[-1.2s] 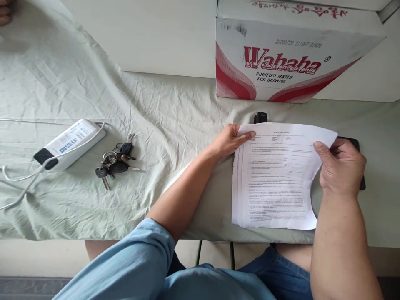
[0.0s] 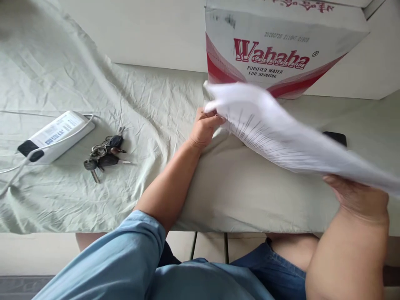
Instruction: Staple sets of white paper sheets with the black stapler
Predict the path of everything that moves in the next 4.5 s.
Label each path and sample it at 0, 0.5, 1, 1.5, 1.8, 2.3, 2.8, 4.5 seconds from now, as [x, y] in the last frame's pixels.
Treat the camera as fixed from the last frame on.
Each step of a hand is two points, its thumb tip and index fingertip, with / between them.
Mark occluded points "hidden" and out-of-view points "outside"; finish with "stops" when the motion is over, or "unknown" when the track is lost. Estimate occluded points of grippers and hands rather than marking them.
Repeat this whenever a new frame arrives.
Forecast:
stack of printed white paper sheets: [291, 137] [296, 130] [294, 131] [275, 181] [266, 191] [268, 190] [269, 189] [268, 169]
black stapler: [249, 111] [249, 111] [249, 111] [249, 111] [249, 111] [249, 111] [250, 122] [251, 111]
left hand: [228, 118]/[229, 115] [237, 127]/[235, 123] [243, 115]/[234, 127] [252, 146]/[233, 147] [244, 148]/[242, 148] [236, 136]/[241, 131] [234, 135]/[253, 134] [250, 117]/[240, 135]
right hand: [312, 171]/[317, 159] [310, 165]/[314, 153] [310, 162]/[313, 146] [320, 160]/[311, 149] unknown

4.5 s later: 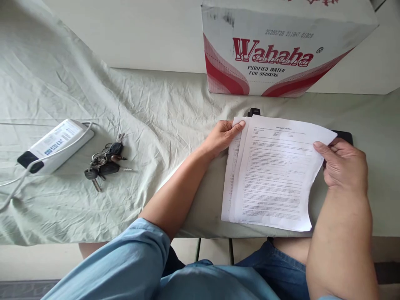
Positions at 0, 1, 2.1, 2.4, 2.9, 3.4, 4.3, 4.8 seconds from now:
stack of printed white paper sheets: [273, 172] [271, 172] [268, 159] [261, 115] [310, 126] [298, 140] [287, 154] [314, 128]
left hand: [253, 119]/[242, 138] [252, 118]/[239, 138] [243, 109]/[237, 128] [208, 92]/[218, 101] [231, 110]/[225, 106] [224, 117]/[223, 115] [253, 130]/[238, 137] [245, 126]/[241, 128]
right hand: [306, 143]/[317, 140] [306, 140]/[315, 141] [300, 146]/[304, 140] [303, 156]/[299, 152] [332, 169]/[363, 140] [306, 172]/[315, 152] [347, 153]/[338, 143] unknown

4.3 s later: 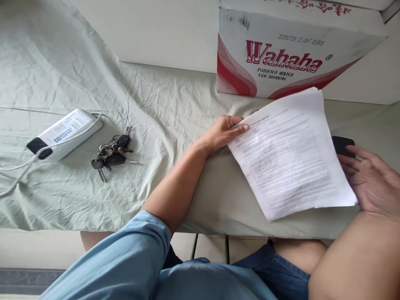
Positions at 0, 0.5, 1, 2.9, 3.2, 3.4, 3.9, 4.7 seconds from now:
stack of printed white paper sheets: [291, 156] [321, 131] [312, 140] hidden [276, 188] [275, 203] [276, 180] [275, 175]
left hand: [261, 130]/[244, 136] [252, 126]/[247, 128] [257, 134]/[241, 138] [243, 133]/[262, 131] [242, 136]/[260, 136] [244, 136]/[262, 132] [264, 137]/[238, 140] [257, 111]/[236, 135]

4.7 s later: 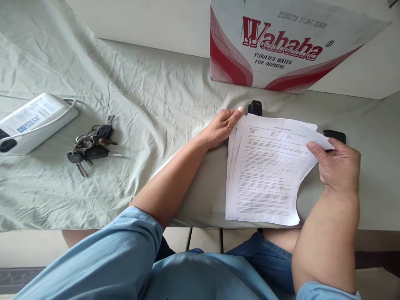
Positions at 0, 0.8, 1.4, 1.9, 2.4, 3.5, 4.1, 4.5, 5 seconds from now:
stack of printed white paper sheets: [269, 169] [274, 173] [273, 171] [268, 171] [267, 171] [305, 126] [296, 137] [295, 127] [260, 190]
left hand: [253, 102]/[230, 127] [260, 131]/[234, 134] [262, 123]/[232, 130] [261, 116]/[232, 128] [264, 121]/[232, 130] [236, 115]/[232, 112] [240, 110]/[231, 109] [245, 105]/[235, 117] [252, 151]/[243, 152]
right hand: [304, 144]/[309, 142] [310, 138]/[322, 135] [309, 135]/[319, 136] [303, 136]/[313, 143] [310, 135]/[313, 138] unknown

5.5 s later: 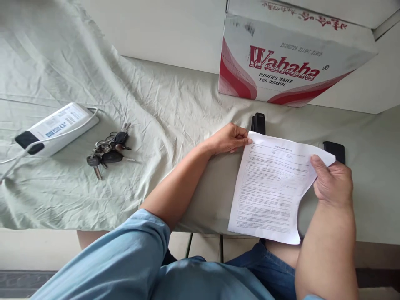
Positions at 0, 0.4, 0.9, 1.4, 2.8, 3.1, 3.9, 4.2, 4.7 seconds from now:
stack of printed white paper sheets: [272, 186] [271, 187] [271, 197] [273, 196] [264, 179] [270, 174] [272, 174] [271, 176] [270, 177]
left hand: [260, 147]/[242, 146] [257, 142]/[243, 144] [241, 149]/[241, 152] [245, 135]/[262, 132] [263, 132]/[234, 136] [260, 116]/[238, 134] [260, 127]/[243, 136] [262, 132]/[250, 140] [265, 134]/[248, 142]
right hand: [309, 155]/[310, 154] [302, 149]/[305, 151] [286, 157]/[293, 160] [291, 155]/[298, 158] [294, 154]/[301, 150] [303, 149]/[312, 147] [309, 147]/[318, 146] [314, 147]/[318, 145] [308, 145]/[311, 142]

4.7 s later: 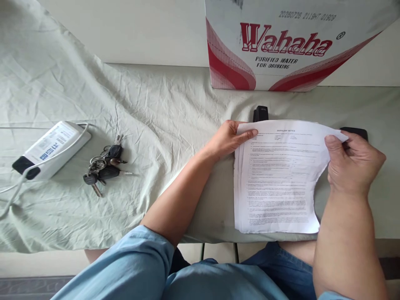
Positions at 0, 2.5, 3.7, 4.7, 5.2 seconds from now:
stack of printed white paper sheets: [280, 176] [301, 137] [280, 200] [281, 196] [279, 211]
black stapler: [261, 114] [261, 114] [261, 114] [262, 124] [262, 127]
left hand: [270, 129]/[252, 139] [239, 110]/[233, 114] [248, 147]/[251, 148] [244, 136]/[265, 136] [244, 137]/[262, 123]
right hand: [323, 136]/[325, 131] [308, 167]/[319, 146] [297, 159]/[302, 164] [299, 153]/[305, 157] [294, 175]/[296, 171]

